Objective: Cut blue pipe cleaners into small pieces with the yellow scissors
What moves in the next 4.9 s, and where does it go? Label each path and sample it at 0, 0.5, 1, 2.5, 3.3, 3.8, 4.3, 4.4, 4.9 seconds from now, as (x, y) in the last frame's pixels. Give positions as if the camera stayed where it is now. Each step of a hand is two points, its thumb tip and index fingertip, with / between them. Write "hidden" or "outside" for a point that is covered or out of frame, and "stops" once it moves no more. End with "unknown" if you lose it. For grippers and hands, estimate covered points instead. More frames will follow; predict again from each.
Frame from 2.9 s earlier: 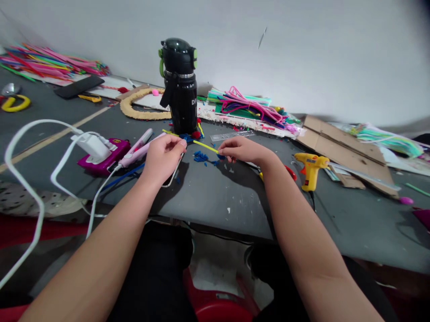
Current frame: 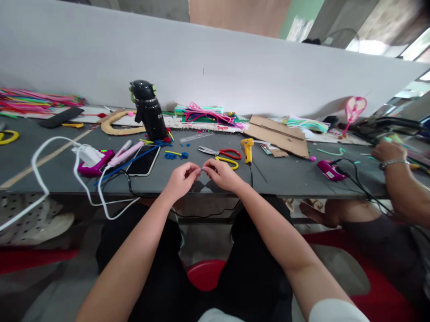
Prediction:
scissors with yellow and red handles: (222, 155) (219, 156) (228, 159) (222, 171) (220, 172) stops
small blue pipe cleaner piece: (202, 169) (195, 158) (191, 158) (189, 156) stops
left hand: (201, 171)/(201, 173) (194, 157)/(194, 163) (190, 157)/(189, 162) stops
right hand: (203, 168)/(202, 171) (226, 167)/(228, 159) (229, 169)/(236, 166) (219, 179)/(228, 178) stops

